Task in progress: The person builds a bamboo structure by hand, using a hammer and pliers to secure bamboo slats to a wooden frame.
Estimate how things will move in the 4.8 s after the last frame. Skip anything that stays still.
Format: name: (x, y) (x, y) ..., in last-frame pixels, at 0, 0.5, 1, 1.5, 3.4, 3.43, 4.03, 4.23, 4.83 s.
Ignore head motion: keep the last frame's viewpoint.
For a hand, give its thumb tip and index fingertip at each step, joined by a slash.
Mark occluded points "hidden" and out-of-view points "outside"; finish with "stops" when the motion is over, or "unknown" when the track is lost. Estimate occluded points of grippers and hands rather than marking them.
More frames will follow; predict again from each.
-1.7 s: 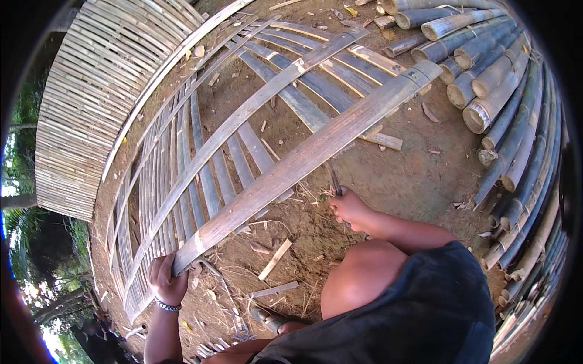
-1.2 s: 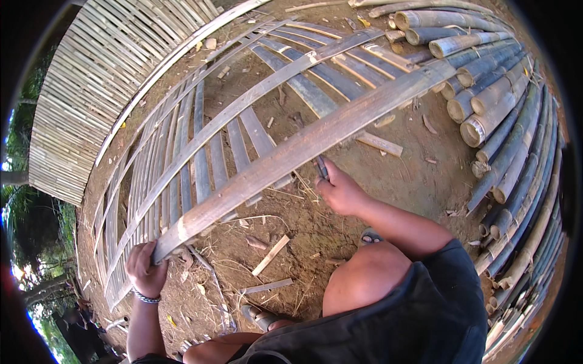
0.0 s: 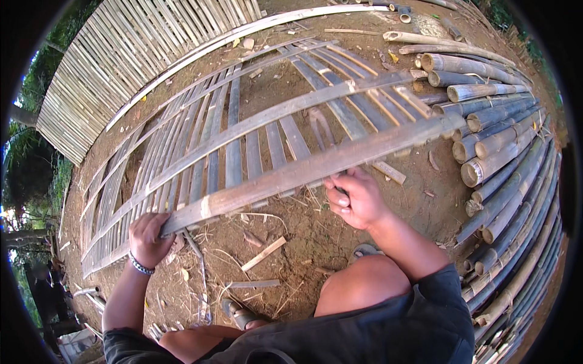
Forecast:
slatted bamboo fence panel with gaps: (223, 141) (227, 148) (224, 147) (243, 140) (180, 130) (180, 131) (176, 134) (182, 135) (200, 162)
metal pliers: (326, 146) (323, 153) (333, 189) (353, 208) (302, 158) (302, 157) (303, 150) (312, 132) (332, 172)
left hand: (170, 234)/(166, 217) (176, 234)/(172, 219) (174, 234)/(170, 217) (178, 239)/(175, 222) (86, 238)/(77, 220) (86, 237)/(77, 220) (90, 240)/(81, 221) (91, 240)/(82, 221) (128, 269)/(120, 251)
right hand: (327, 187)/(328, 185) (328, 188)/(326, 186) (330, 194)/(331, 191) (364, 229)/(367, 213) (297, 169)/(304, 154) (297, 170)/(305, 155) (297, 152)/(309, 141) (303, 135)/(313, 128) (362, 206)/(368, 197)

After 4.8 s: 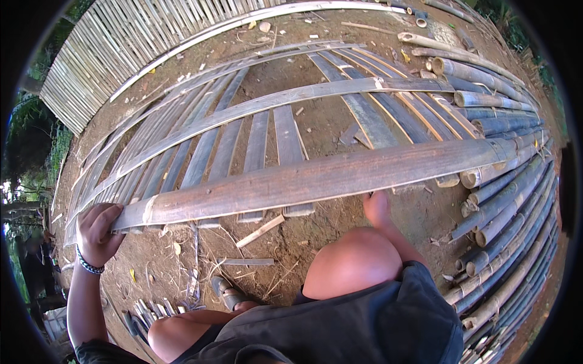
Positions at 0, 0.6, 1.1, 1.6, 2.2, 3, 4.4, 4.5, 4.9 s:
slatted bamboo fence panel with gaps: (214, 121) (231, 154) (253, 136) (247, 164) (235, 170) (226, 174) stops
metal pliers: (348, 139) (361, 179) (361, 179) (373, 208) (392, 244) (300, 188) (319, 184) (329, 190) (331, 199)
left hand: (124, 227)/(118, 206) (165, 242)/(166, 222) (232, 206)/(261, 201) (262, 198)/(283, 202) (269, 198)/(287, 206) (279, 196)/(295, 200) (285, 199)/(299, 205) stops
right hand: (365, 190)/(371, 183) (480, 175)/(462, 150) (432, 159)/(419, 145) (372, 212)/(382, 203) (402, 260)/(404, 259) (374, 187)/(371, 182) (395, 171)/(392, 170) (404, 180)/(399, 177) (399, 198)/(387, 191)

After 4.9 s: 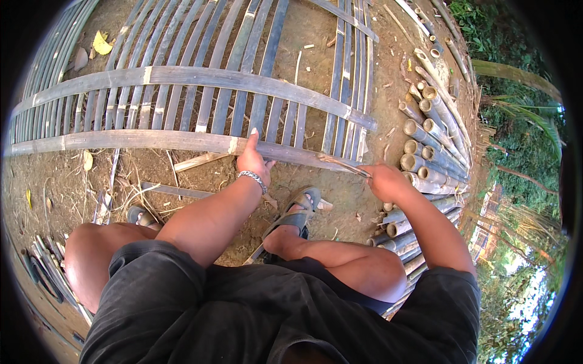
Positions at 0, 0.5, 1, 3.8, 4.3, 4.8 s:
slatted bamboo fence panel with gaps: (187, 78) (194, 71) (252, 48) hidden hidden hidden
metal pliers: (347, 166) (379, 188) hidden hidden hidden hidden
wooden-handled hammer: hidden hidden hidden (361, 126) (342, 119) (332, 117)
left hand: (253, 131)/(257, 138) (256, 129)/(260, 135) (275, 123)/(276, 123) unknown
right hand: (371, 180)/(360, 168) (372, 205)/(371, 195) (350, 209)/(369, 205) (373, 119)/(377, 106) (334, 143)/(339, 132) (319, 144)/(328, 136)

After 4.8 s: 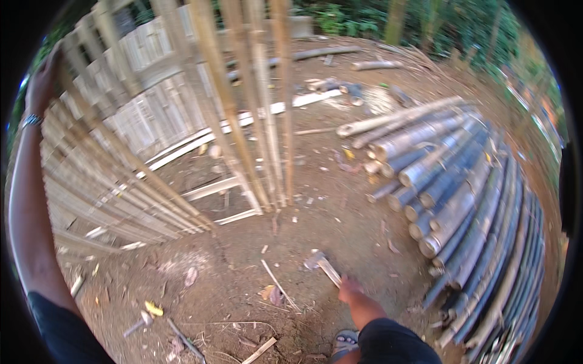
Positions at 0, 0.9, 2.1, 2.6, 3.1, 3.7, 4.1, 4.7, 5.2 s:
slatted bamboo fence panel with gaps: hidden (65, 126) (78, 101) (71, 100) (76, 105) (71, 102) (72, 103) (81, 104) (76, 96)
wooden-handled hammer: (328, 269) (313, 280) hidden hidden hidden hidden hidden hidden hidden
right hand: (338, 291)/(341, 278) (355, 322)/(369, 301) (50, 95)/(58, 96) (59, 50)/(60, 58) (59, 49)/(59, 57) (56, 48)/(57, 54) (55, 60)/(56, 66) (50, 64)/(52, 70) (63, 52)/(64, 57)

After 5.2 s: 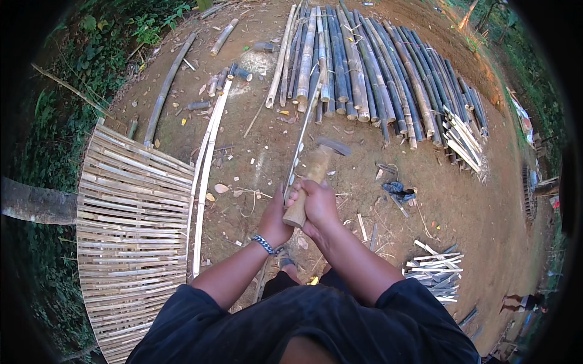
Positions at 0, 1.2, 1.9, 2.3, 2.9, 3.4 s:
slatted bamboo fence panel with gaps: (285, 200) (289, 211) (288, 210) (288, 212) (279, 208) (280, 206)
wooden-handled hammer: (313, 177) (313, 183) (315, 179) (317, 183) (337, 219) hidden
left hand: (292, 211)/(287, 184) (280, 213)/(276, 186) (280, 214)/(277, 187) (277, 215)/(277, 188) (264, 210)/(262, 184) (257, 202)/(256, 185)
right hand: (302, 181)/(303, 182) (302, 182)/(302, 184) (303, 180)/(303, 180) (300, 183)/(299, 183) (327, 229)/(325, 230) (375, 308)/(374, 311)

